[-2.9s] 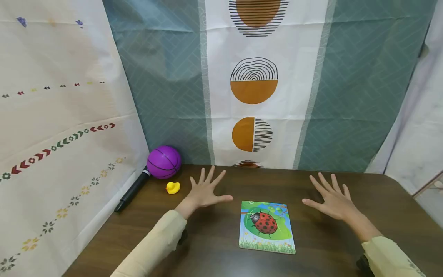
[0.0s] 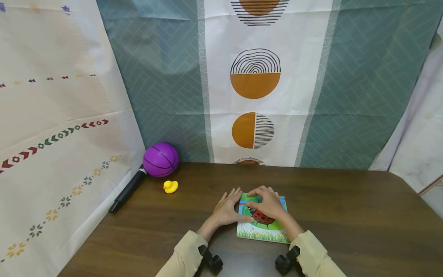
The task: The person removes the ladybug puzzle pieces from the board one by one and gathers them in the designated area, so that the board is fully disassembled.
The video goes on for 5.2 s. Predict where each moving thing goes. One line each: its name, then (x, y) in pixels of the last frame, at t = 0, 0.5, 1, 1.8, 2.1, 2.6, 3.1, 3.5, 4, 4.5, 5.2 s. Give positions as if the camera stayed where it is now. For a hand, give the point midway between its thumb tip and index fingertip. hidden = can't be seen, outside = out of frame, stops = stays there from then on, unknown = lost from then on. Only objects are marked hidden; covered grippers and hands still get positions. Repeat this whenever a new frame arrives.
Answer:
green corner puzzle piece with antennae: (249, 199) (249, 201) (249, 200) (248, 199) (251, 197) (274, 185) (303, 192) stops
right hand: (244, 201) (243, 203) (242, 202) (243, 197) (247, 192) (274, 180) (301, 186) (300, 183) (302, 181) (296, 178) (261, 197)

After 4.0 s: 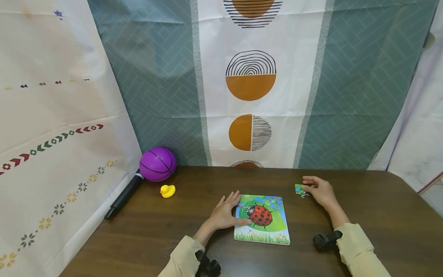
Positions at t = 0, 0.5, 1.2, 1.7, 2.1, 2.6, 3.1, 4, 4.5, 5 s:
blue, green and red edge puzzle piece: (261, 202) (261, 202) (261, 202) (261, 202) (261, 202) (261, 202) (261, 202) (262, 201) (262, 196) (298, 183)
right hand: (300, 182) (294, 179) (259, 199) (257, 205) (257, 206) (257, 205) (256, 204) (258, 201) (263, 195) (300, 178)

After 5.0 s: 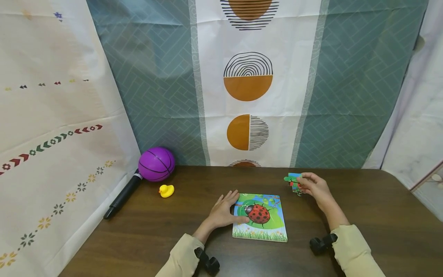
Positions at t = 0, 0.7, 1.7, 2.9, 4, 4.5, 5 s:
blue, green and red edge puzzle piece: (294, 182) (317, 184) (316, 189) stops
right hand: (297, 177) (322, 181) (322, 186) (275, 194) (268, 205) stops

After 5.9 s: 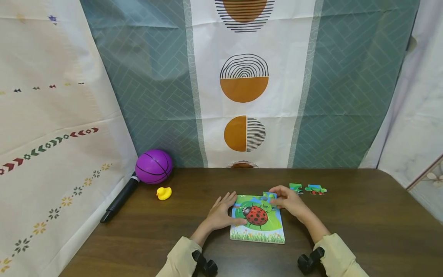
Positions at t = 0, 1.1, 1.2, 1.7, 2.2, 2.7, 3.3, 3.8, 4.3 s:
blue corner puzzle piece with leaves: (270, 199) (334, 188) stops
right hand: (267, 197) (333, 183) (333, 184) (337, 185) (334, 178) (266, 193) (247, 211) (244, 216) (244, 217)

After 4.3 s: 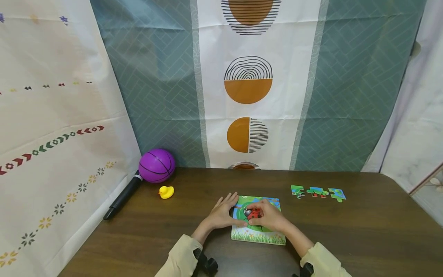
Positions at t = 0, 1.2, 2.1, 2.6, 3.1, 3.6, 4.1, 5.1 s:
ladybug head puzzle piece: (243, 215) (246, 212) (299, 201) (301, 203) stops
right hand: (245, 217) (246, 211) (299, 198) (303, 201) (303, 201) (302, 200) (303, 199) (257, 212)

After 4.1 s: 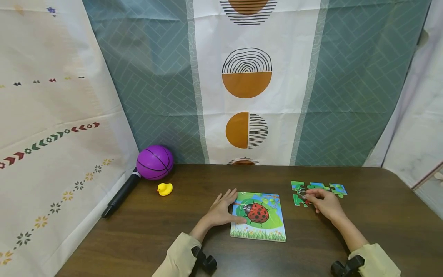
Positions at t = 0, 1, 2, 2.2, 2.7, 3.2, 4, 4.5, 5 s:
red black-spotted puzzle piece: (258, 213) (258, 213) (258, 211) (258, 211) (259, 211) (259, 210) (271, 201) (321, 199) (323, 202)
right hand: (304, 195) (257, 209) (255, 210) (255, 211) (255, 211) (258, 209) (269, 195) (317, 191) (321, 196)

